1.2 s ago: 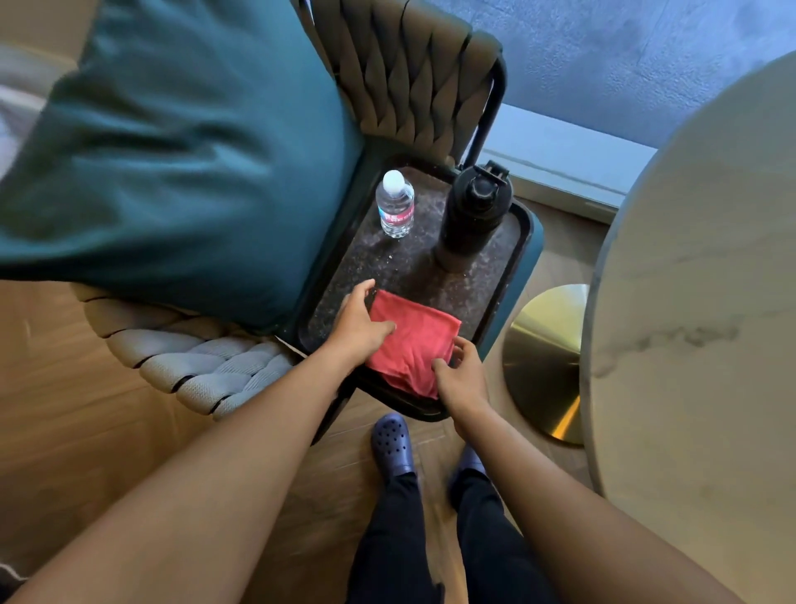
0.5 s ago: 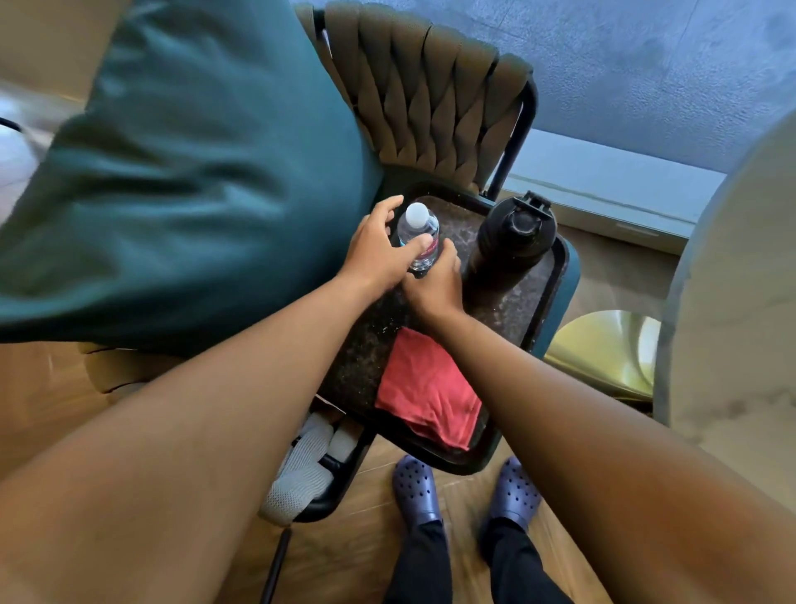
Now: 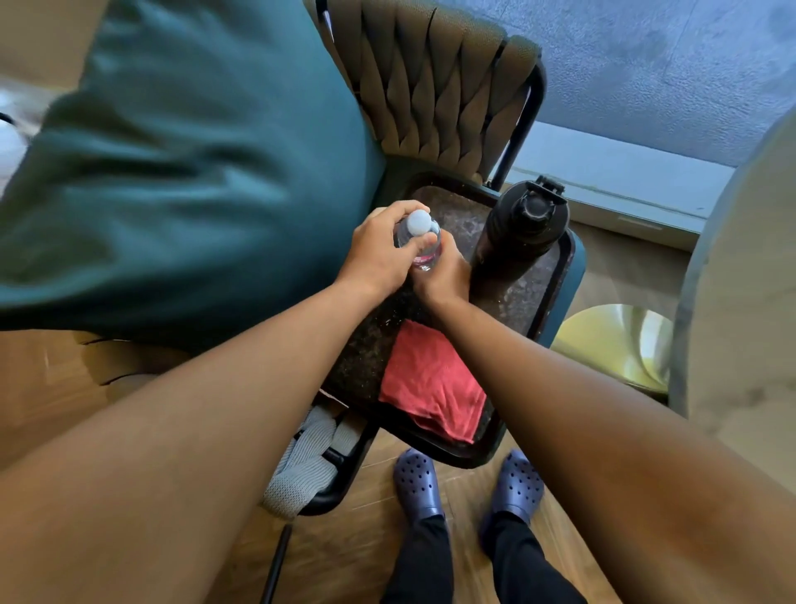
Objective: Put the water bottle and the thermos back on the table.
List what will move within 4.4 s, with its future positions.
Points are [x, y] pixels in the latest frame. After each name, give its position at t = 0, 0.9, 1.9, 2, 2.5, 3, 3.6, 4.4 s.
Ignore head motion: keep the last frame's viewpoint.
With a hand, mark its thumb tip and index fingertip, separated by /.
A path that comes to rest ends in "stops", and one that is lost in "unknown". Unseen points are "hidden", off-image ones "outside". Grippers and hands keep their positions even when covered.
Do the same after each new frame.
small clear water bottle: [420, 243] outside hidden hidden outside outside outside outside
right hand: [409, 254]/[424, 237] [725, 558]/[767, 411] unknown

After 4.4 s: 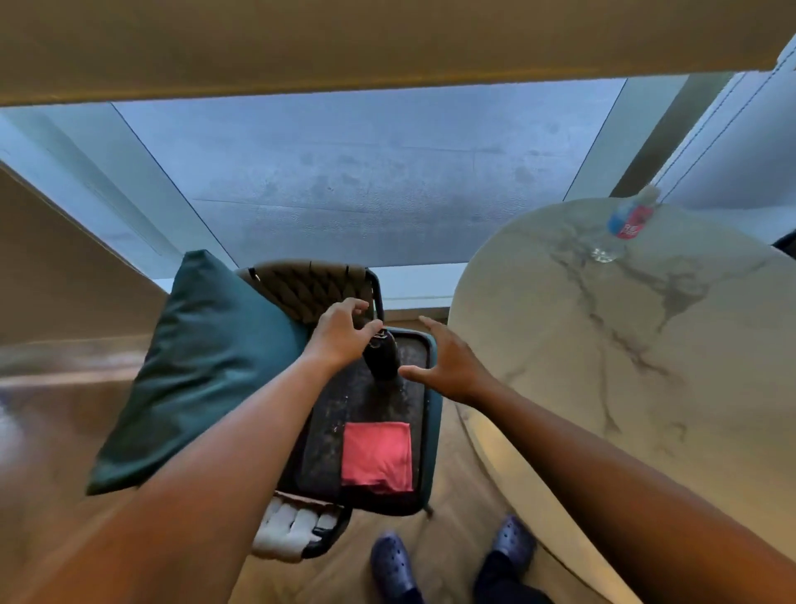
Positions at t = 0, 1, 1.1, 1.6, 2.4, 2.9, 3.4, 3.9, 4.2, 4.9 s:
black thermos: [382, 355] [381, 356] [381, 356] [375, 349] [449, 212] [687, 256] outside outside outside [740, 194]
left hand: [380, 325]/[366, 309] [393, 377]/[372, 346] [391, 378]/[374, 349] [388, 368]/[370, 342] [468, 222]/[428, 174] [733, 266]/[659, 199] outside outside outside [765, 207]/[725, 184]
right hand: [400, 373]/[422, 319] [378, 389]/[394, 364] [378, 384]/[394, 364] [379, 376]/[391, 356] [430, 281]/[455, 238] [614, 325]/[642, 283] [792, 336]/outside [793, 328]/outside [775, 297]/[786, 274] [697, 248]/[698, 232]

